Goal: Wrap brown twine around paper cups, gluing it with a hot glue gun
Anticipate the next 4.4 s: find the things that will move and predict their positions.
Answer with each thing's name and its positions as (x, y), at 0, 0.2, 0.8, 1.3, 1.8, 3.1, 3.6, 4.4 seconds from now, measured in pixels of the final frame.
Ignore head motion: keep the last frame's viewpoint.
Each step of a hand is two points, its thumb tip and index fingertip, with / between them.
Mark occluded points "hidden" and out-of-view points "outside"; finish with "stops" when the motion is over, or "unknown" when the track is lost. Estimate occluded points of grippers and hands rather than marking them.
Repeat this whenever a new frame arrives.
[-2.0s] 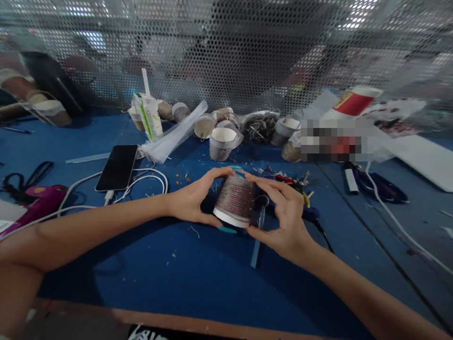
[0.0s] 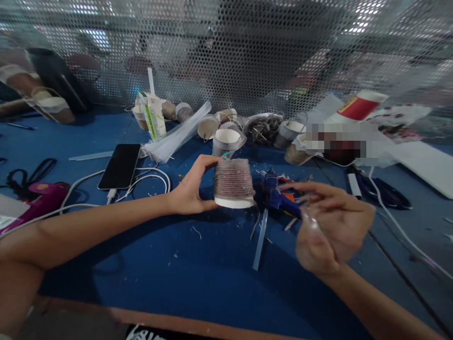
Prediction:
twine-wrapped paper cup: (234, 183) (239, 197) (237, 193) (219, 160) (222, 166) (220, 172) stops
blue hot glue gun: (275, 195) (275, 195) (275, 195) (283, 198) (291, 185) (286, 215) (292, 212) (286, 200)
left hand: (225, 204)/(225, 162) (224, 218)/(234, 168) (226, 212)/(236, 166) (217, 190)/(199, 141) (216, 187)/(213, 143) (219, 191)/(221, 150) (222, 190)/(217, 148) (219, 191)/(214, 148)
right hand: (293, 213)/(294, 203) (246, 224)/(271, 178) (252, 224)/(276, 174) (289, 214)/(290, 200) (276, 189)/(285, 188) (263, 213)/(270, 227) (268, 212)/(277, 225) (271, 204)/(284, 215)

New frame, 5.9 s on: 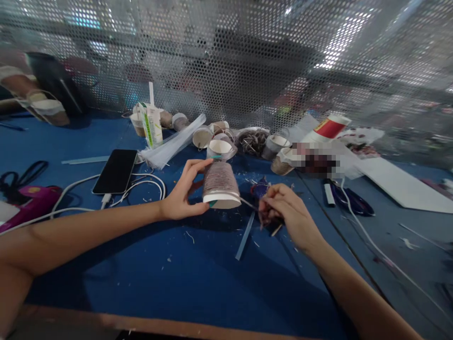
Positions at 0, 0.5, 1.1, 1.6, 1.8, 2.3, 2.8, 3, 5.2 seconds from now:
twine-wrapped paper cup: (221, 184) (219, 183) (220, 185) (220, 186) (223, 189) (231, 203) (223, 185) (221, 178) (220, 178)
blue hot glue gun: (265, 196) (265, 196) (265, 196) (265, 196) (265, 196) (265, 196) (265, 196) (265, 196) (291, 213)
left hand: (212, 205)/(214, 160) (214, 203)/(217, 164) (213, 203)/(219, 166) (213, 205)/(217, 163) (213, 209)/(218, 171) (216, 228)/(227, 181) (213, 202)/(215, 166) (215, 199)/(208, 163) (210, 198)/(214, 160)
right hand: (259, 196)/(270, 198) (259, 228)/(257, 215) (261, 219)/(262, 215) (271, 212)/(278, 211) (248, 222)/(265, 201) (236, 222)/(247, 187) (235, 221)/(251, 192) (248, 214)/(249, 197) (257, 217)/(264, 219)

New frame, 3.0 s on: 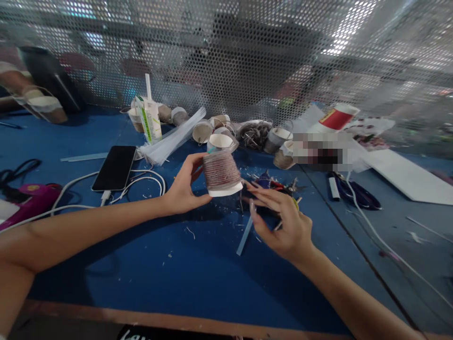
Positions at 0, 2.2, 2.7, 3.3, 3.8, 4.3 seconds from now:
blue hot glue gun: (265, 192) (296, 208) (277, 210) (280, 211) (291, 205) (292, 200)
right hand: (250, 209)/(251, 193) (260, 212)/(266, 214) (252, 212)/(259, 223) (257, 213)/(267, 226) (265, 210)/(277, 222) (268, 206)/(280, 219)

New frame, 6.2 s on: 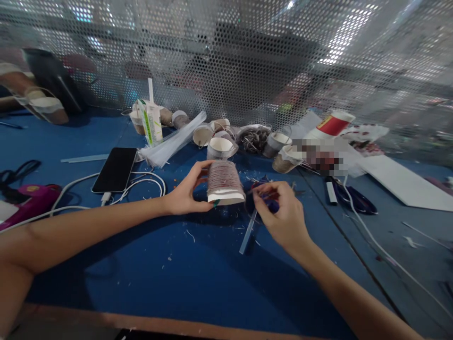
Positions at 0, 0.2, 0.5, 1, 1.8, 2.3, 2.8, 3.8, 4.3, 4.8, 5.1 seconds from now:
twine-wrapped paper cup: (225, 182) (225, 184) (224, 186) (225, 186) (230, 199) (225, 183) (224, 180) (226, 184) (232, 197) (226, 184) (216, 170)
left hand: (216, 207)/(217, 164) (214, 207)/(220, 166) (211, 208)/(222, 167) (212, 206)/(220, 166) (217, 218)/(229, 171) (217, 202)/(217, 164) (216, 199)/(212, 162) (215, 203)/(216, 164) (219, 218)/(229, 171) (217, 207)/(212, 164) (215, 199)/(200, 158)
right hand: (256, 193)/(262, 194) (279, 203)/(271, 209) (258, 224)/(254, 234) (280, 185)/(276, 210) (236, 215)/(258, 184) (241, 235)/(252, 234) (282, 195)/(269, 206) (279, 210)/(274, 200) (236, 216)/(256, 179) (238, 216)/(257, 172) (274, 214)/(277, 202)

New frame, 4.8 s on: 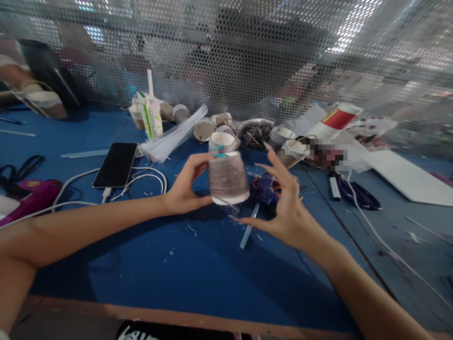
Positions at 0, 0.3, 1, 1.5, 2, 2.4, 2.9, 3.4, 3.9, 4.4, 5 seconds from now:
twine-wrapped paper cup: (229, 179) (219, 165) (221, 169) (219, 168) (221, 170) (218, 168) (219, 168) (218, 164) (223, 170) (229, 179) (227, 179)
blue hot glue gun: (268, 191) (270, 195) (291, 192) (284, 216) (281, 214) (287, 210) (287, 202) (271, 196) stops
left hand: (219, 202)/(215, 159) (217, 194)/(202, 153) (213, 187)/(209, 153) (211, 185)/(209, 153) (211, 185)/(212, 155) (210, 185)/(208, 154) (212, 186)/(205, 153) (214, 185)/(204, 150) (220, 192)/(210, 155) (219, 201)/(222, 164) (218, 199)/(219, 163)
right hand: (241, 212)/(261, 167) (277, 210)/(280, 198) (271, 196)/(278, 198) (256, 213)/(267, 222) (256, 213)/(262, 226) (262, 210)/(270, 220) (263, 206)/(271, 213) (272, 202)/(279, 189) (227, 213)/(254, 213) (256, 186)/(276, 196) (283, 198)/(280, 209)

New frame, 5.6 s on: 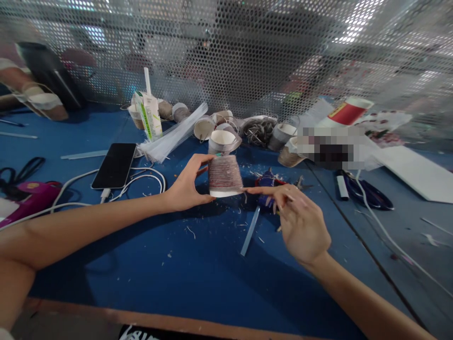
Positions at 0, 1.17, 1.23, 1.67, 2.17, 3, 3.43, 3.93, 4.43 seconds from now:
twine-wrapped paper cup: (225, 176) (229, 180) (229, 180) (233, 194) (225, 179) stops
left hand: (215, 195)/(217, 161) (219, 204)/(219, 161) (220, 205)/(220, 161) (221, 221)/(230, 166) (218, 196)/(221, 158) (217, 197)/(217, 160) (219, 198)/(219, 160) (220, 201)/(220, 161) (218, 197)/(216, 159)

